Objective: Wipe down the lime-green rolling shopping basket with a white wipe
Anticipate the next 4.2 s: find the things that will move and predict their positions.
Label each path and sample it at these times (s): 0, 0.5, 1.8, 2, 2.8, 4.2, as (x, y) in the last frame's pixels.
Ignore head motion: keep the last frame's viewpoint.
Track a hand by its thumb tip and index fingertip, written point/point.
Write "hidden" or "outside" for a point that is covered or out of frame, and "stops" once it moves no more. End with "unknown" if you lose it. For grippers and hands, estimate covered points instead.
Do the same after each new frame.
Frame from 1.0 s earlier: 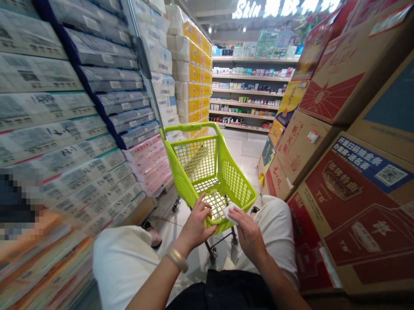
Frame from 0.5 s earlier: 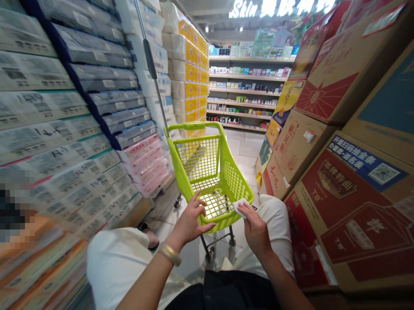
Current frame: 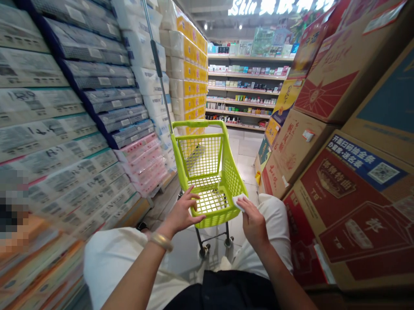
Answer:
white wipe: (239, 202) (225, 210) (211, 220) (221, 201) (219, 206) (210, 221)
left hand: (203, 216)/(195, 214) (210, 226)/(211, 211) (206, 241)/(203, 222) (217, 240)/(212, 228) (211, 236)/(205, 238) (209, 240)/(200, 238)
right hand: (243, 210)/(234, 203) (231, 221)/(219, 214) (221, 226)/(208, 224) (228, 211)/(216, 207) (226, 216)/(214, 213) (218, 228)/(206, 226)

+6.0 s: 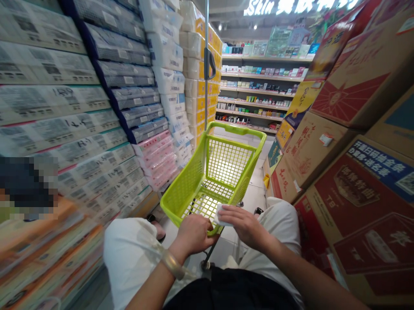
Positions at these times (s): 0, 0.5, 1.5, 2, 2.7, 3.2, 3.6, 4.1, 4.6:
lime-green rolling shopping basket: (215, 178) (214, 179) (214, 178) (213, 179) (211, 180) (207, 183) stops
white wipe: (222, 214) (228, 204) (220, 214) (235, 191) (220, 197) (215, 205) (218, 202) (231, 190) (230, 192)
left hand: (217, 236)/(209, 235) (217, 236)/(209, 239) (217, 236)/(209, 237) (217, 239)/(206, 240) (214, 217)/(211, 207) (215, 224)/(213, 213) (216, 224)/(214, 214) (216, 224)/(217, 211) (216, 224)/(217, 211)
right hand: (231, 221)/(217, 220) (234, 212)/(222, 209) (231, 218)/(217, 218) (241, 197)/(228, 195) (227, 205)/(213, 198) (225, 209)/(211, 207) (229, 207)/(215, 204) (237, 198)/(224, 193) (236, 200)/(223, 195)

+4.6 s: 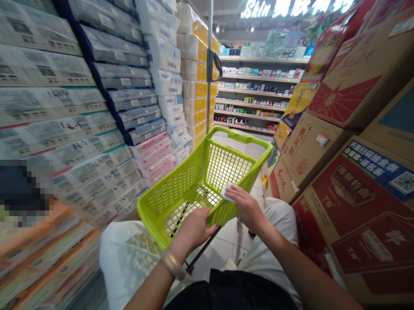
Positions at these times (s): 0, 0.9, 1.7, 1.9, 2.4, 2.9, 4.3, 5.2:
lime-green rolling shopping basket: (205, 184) (205, 183) (205, 184) (205, 183) (205, 182) (207, 182) (215, 181) (214, 181)
white wipe: (228, 193) (214, 208) (222, 199) (226, 195) (221, 200) (224, 191) (233, 188) (245, 181)
left hand: (214, 225)/(215, 212) (214, 225)/(214, 214) (214, 225)/(215, 213) (214, 224)/(215, 213) (211, 221)/(213, 214) (204, 217)/(207, 209) (216, 207)/(216, 186) (219, 207)/(224, 189)
right hand: (234, 201)/(221, 196) (226, 211)/(211, 209) (232, 205)/(217, 202) (233, 202)/(219, 199) (231, 205)/(216, 202) (235, 196)/(220, 192) (243, 195)/(228, 188) (254, 188)/(241, 182)

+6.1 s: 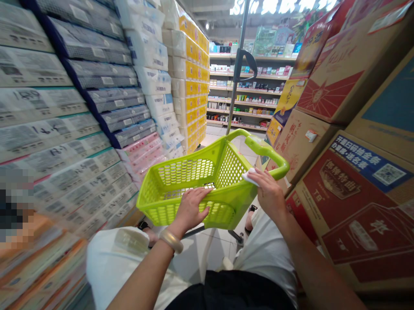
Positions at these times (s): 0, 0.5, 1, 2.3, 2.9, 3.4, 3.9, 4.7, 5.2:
lime-green rolling shopping basket: (204, 182) (204, 182) (201, 182) (193, 180) (192, 180) (194, 175) (202, 175) (207, 169) (206, 170)
white wipe: (250, 176) (262, 173) (283, 170) (250, 188) (245, 193) (241, 186) (234, 185) (215, 174) (225, 166)
left hand: (207, 207)/(212, 190) (204, 203)/(208, 190) (199, 196)/(202, 190) (235, 211)/(236, 195) (230, 213)/(234, 197) (213, 202)/(220, 199) (192, 194)/(202, 203) (226, 197)/(215, 189) (224, 199)/(211, 192)
right hand: (260, 182)/(246, 176) (269, 180)/(256, 172) (288, 173)/(280, 167) (262, 198)/(247, 192) (257, 200)/(246, 195) (254, 196)/(240, 191) (245, 193)/(229, 189) (229, 172)/(212, 173) (231, 164)/(220, 168)

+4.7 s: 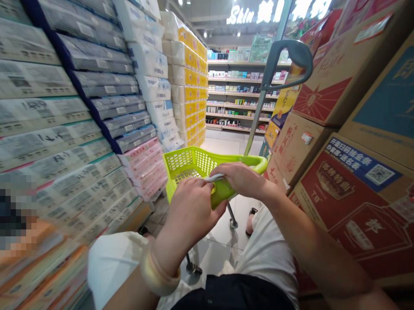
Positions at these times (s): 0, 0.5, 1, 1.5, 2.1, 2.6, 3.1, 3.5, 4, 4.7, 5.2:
lime-green rolling shopping basket: (207, 172) (206, 174) (206, 175) (207, 174) (207, 173) (207, 174) (207, 173) (207, 174) (204, 174) (193, 170) (195, 171)
white wipe: (214, 177) (224, 169) (235, 171) (245, 180) (223, 193) (244, 180) (236, 177) (222, 176) (234, 180) (231, 176) (249, 172)
left hand: (226, 200)/(214, 192) (224, 202)/(211, 195) (219, 204)/(208, 196) (218, 205)/(207, 199) (215, 206)/(205, 199) (213, 205)/(203, 197) (212, 205)/(204, 198) (211, 206)/(202, 198) (198, 197)/(187, 177) (232, 190)/(226, 165) (236, 185)/(227, 168)
right hand: (228, 175)/(212, 176) (230, 167)/(219, 171) (244, 176)/(229, 170) (252, 189)/(238, 180) (239, 202)/(225, 197) (252, 190)/(240, 181) (243, 186)/(227, 177) (231, 180)/(213, 177) (251, 185)/(234, 178) (243, 182)/(228, 177) (253, 178)/(240, 172)

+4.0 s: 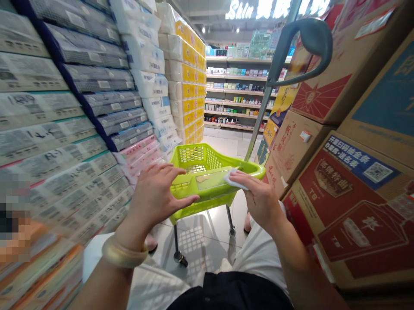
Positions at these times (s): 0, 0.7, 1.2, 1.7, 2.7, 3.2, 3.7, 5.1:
lime-green rolling shopping basket: (202, 172) (190, 168) (192, 169) (190, 167) (194, 174) (187, 171) stops
white wipe: (233, 178) (230, 174) (248, 170) (232, 177) (239, 183) (229, 190) (229, 187) (221, 208)
left hand: (196, 195)/(185, 175) (231, 189)/(224, 163) (234, 183)/(226, 166) (229, 188)/(223, 167) (201, 187)/(201, 165) (223, 202)/(222, 184) (213, 194)/(215, 198) (198, 199)/(203, 205)
right hand: (249, 183)/(232, 176) (241, 180)/(226, 175) (252, 176)/(239, 170) (245, 183)/(231, 178) (249, 190)/(235, 184) (242, 197)/(227, 192) (236, 195)/(226, 188) (229, 213)/(218, 205)

